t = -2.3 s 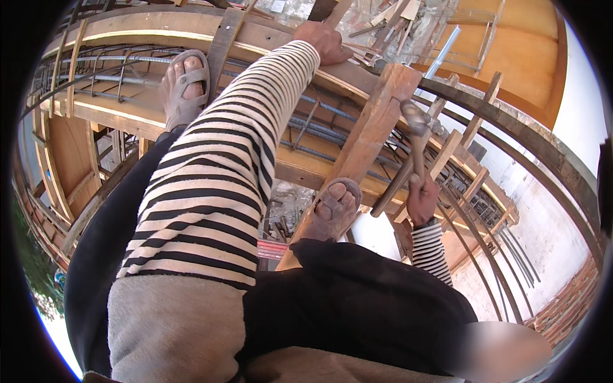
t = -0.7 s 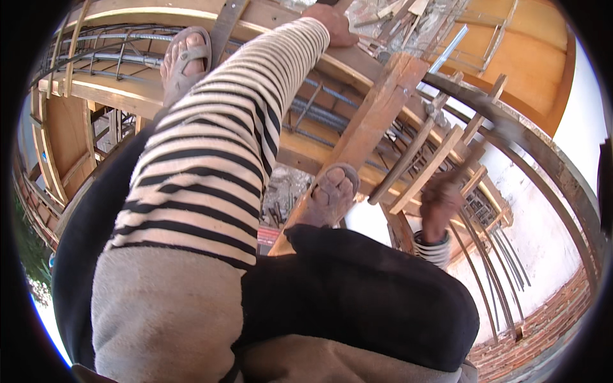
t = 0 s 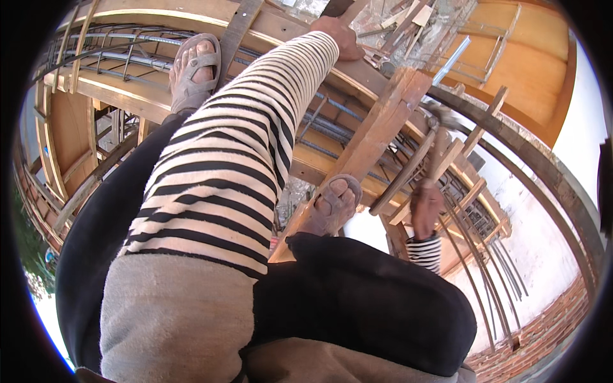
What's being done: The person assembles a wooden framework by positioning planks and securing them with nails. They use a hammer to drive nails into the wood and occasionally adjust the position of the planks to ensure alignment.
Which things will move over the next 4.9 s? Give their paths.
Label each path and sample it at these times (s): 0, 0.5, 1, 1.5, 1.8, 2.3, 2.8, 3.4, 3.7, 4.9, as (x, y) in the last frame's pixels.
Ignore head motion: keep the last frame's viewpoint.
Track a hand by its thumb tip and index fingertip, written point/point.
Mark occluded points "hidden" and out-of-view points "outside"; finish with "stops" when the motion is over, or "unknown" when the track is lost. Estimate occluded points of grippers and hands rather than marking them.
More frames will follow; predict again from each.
ball-peen hammer with dark head and wooden handle: (436, 153) (479, 163) (517, 196) (501, 276) (537, 192) (524, 277) (424, 143) (502, 168) (428, 141) (421, 154)
left hand: (363, 51)/(341, 40) (355, 54)/(333, 41) (352, 48)/(331, 40) (358, 47)/(339, 39) (350, 46)/(331, 38) (356, 47)/(338, 39) (360, 47)/(341, 38) (349, 46)/(336, 39) (356, 45)/(342, 39) (356, 45)/(335, 35)
right hand: (437, 191)/(432, 192) (464, 207)/(449, 189) (476, 192)/(459, 206) (482, 229)/(462, 218) (493, 196)/(474, 200) (507, 227)/(484, 212) (422, 167)/(422, 185) (462, 193)/(446, 190) (429, 167)/(417, 187) (419, 176)/(407, 183)

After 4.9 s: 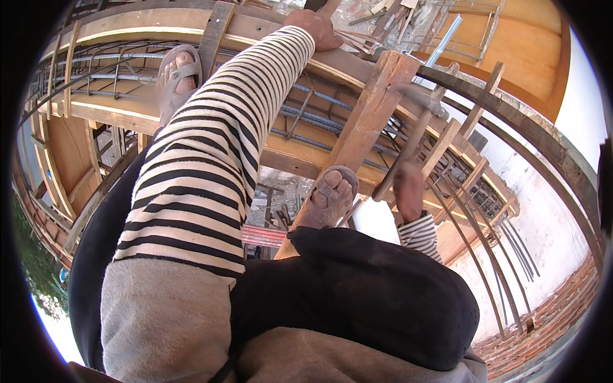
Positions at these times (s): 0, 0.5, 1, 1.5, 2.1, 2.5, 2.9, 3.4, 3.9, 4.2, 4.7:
ball-peen hammer with dark head and wooden handle: (414, 142) (407, 136) (415, 113) (498, 130) (504, 139) (502, 152) (516, 162) (505, 142) (502, 155) (495, 151) (483, 139)
long steel nail: hidden hidden (346, 76) (416, 113) (424, 107) (447, 130) (429, 106) (431, 117) (425, 120) (442, 120) hidden
long shiny steel nail: hidden hidden (359, 70) (432, 109) (445, 105) (448, 87) (450, 103) (452, 100) (411, 40) (422, 100) (420, 108)
left hand: (339, 38)/(318, 30) (338, 40)/(312, 33) (356, 13)/(351, 48) (410, 31)/(442, 83) (413, 18)/(439, 85) (461, 102)/(453, 104) (436, 63)/(454, 90) (427, 55)/(453, 85) (416, 41)/(428, 56) (449, 117)/(449, 107) (449, 119)/(440, 117)
right hand: (413, 165)/(403, 173) (406, 157)/(397, 172) (379, 149)/(381, 146) (408, 154)/(445, 145) (422, 147)/(447, 152) (443, 148)/(463, 153) (461, 153)/(479, 158) (425, 148)/(457, 149) (438, 150)/(462, 151) (448, 145)/(464, 150) (434, 138)/(447, 140)

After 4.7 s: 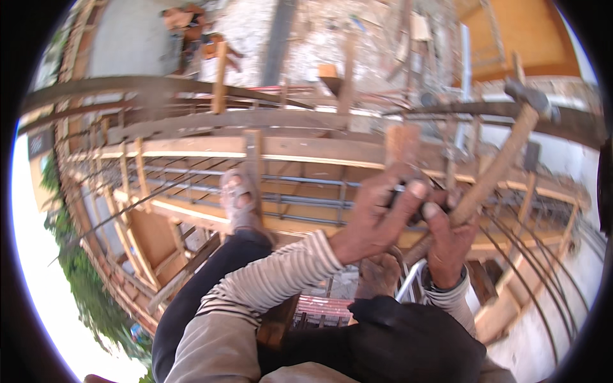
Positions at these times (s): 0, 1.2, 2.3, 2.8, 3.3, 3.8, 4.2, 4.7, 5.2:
ball-peen hammer with dark head and wooden handle: (484, 182) (365, 98) (380, 99) (379, 99) (378, 98) (396, 90) (377, 103) (381, 114) (367, 110)
long shiny steel nail: (398, 189) hidden (274, 304) (269, 288) (275, 312) (262, 312) (251, 312) (249, 317) (244, 306)
left hand: (426, 189)/(425, 186) (303, 326)/(293, 314) (276, 301)/(271, 311) (275, 298)/(268, 296) (281, 304)/(272, 300) (283, 301)/(273, 297) (262, 300)/(257, 318) (262, 302)/(256, 322) (255, 301)/(258, 320)
right hand: (430, 205)/(448, 199) (386, 129)/(400, 123) (402, 120)/(413, 105) (412, 106)/(421, 88) (399, 119)/(412, 99) (411, 112)/(420, 98) (399, 125)/(411, 115) (396, 121)/(406, 109) (391, 114)/(403, 99)

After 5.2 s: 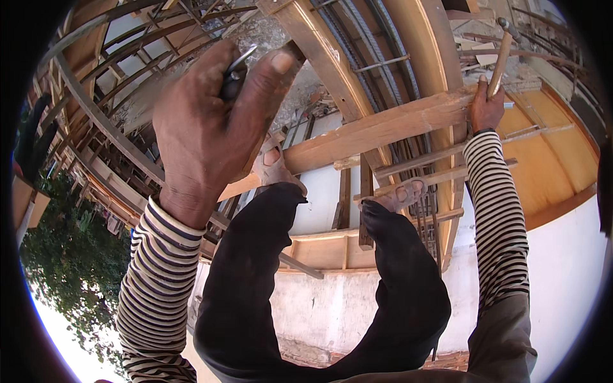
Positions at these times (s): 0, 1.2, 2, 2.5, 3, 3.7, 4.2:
ball-peen hammer with dark head and wooden handle: (498, 67) outside outside outside outside hidden hidden
ball-peen hammer with worn grey head and wooden handle: (421, 160) (421, 160) (421, 160) (421, 160) (431, 161) (495, 149) (430, 133)
long shiny steel nail: (241, 58) hidden hidden hidden hidden (346, 161) hidden
left hand: (286, 64)/(232, 102) (217, 63)/(233, 35) (186, 55)/(215, 72) (212, 66)/(230, 48) (373, 162)/(369, 162) (380, 167)/(376, 153) (380, 171)/(383, 163)
right hand: (481, 76)/(491, 82) outside outside (424, 145)/(425, 128) (424, 152)/(431, 146) (479, 156)/(488, 139) (401, 174)/(412, 147)

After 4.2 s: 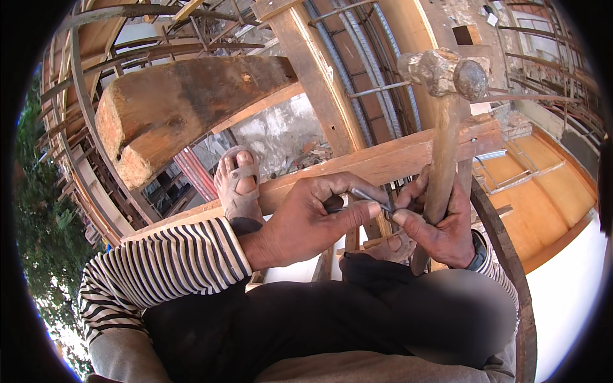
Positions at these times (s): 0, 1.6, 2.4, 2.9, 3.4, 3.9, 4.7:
ball-peen hammer with worn grey head and wooden handle: (441, 163) (339, 152) (337, 158) (346, 156) (382, 101) (356, 127) (353, 148)
long steel nail: (372, 199) (334, 145) stops
left hand: (375, 212)/(379, 203) (340, 152)/(338, 153) (343, 149)/(343, 148) (343, 150)/(345, 148) (343, 150)/(344, 150) (344, 152)/(343, 154) (343, 156)/(344, 150)
right hand: (401, 218)/(417, 183) (417, 193)/(420, 160) (419, 184)/(422, 151) (415, 184)/(419, 136) (402, 147)/(384, 92) (396, 143)/(371, 91) (402, 161)/(388, 100)

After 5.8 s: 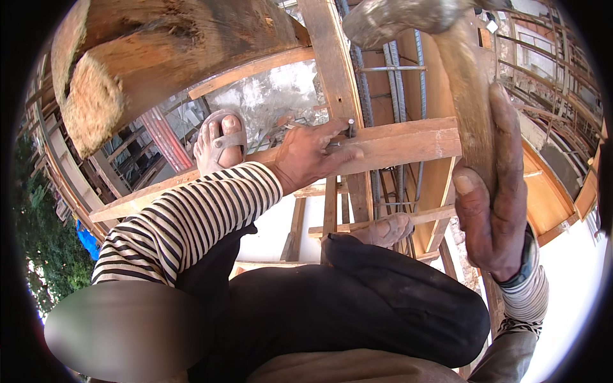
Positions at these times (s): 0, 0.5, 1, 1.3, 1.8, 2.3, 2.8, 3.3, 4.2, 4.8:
ball-peen hammer with worn grey head and wooden handle: (472, 120) (462, 133) (408, 154) (410, 157) (418, 161) (539, 157) (440, 130) (481, 122) (416, 160) (563, 138)
left hand: (352, 154)/(344, 125) (356, 173)/(346, 126) (353, 175)/(348, 130) (356, 171)/(346, 127) (333, 172)/(303, 129) (334, 175)/(292, 152) (335, 174)/(290, 150) (330, 178)/(289, 153) (335, 175)/(293, 150) (331, 176)/(287, 153)
right hand: (458, 178)/(470, 99) (450, 181)/(456, 111) (431, 195)/(424, 134) (432, 198)/(444, 133) (427, 201)/(429, 169) (489, 193)/(483, 164) (453, 181)/(456, 159) (446, 179)/(453, 156) (427, 190)/(435, 171) (516, 177)/(504, 159)

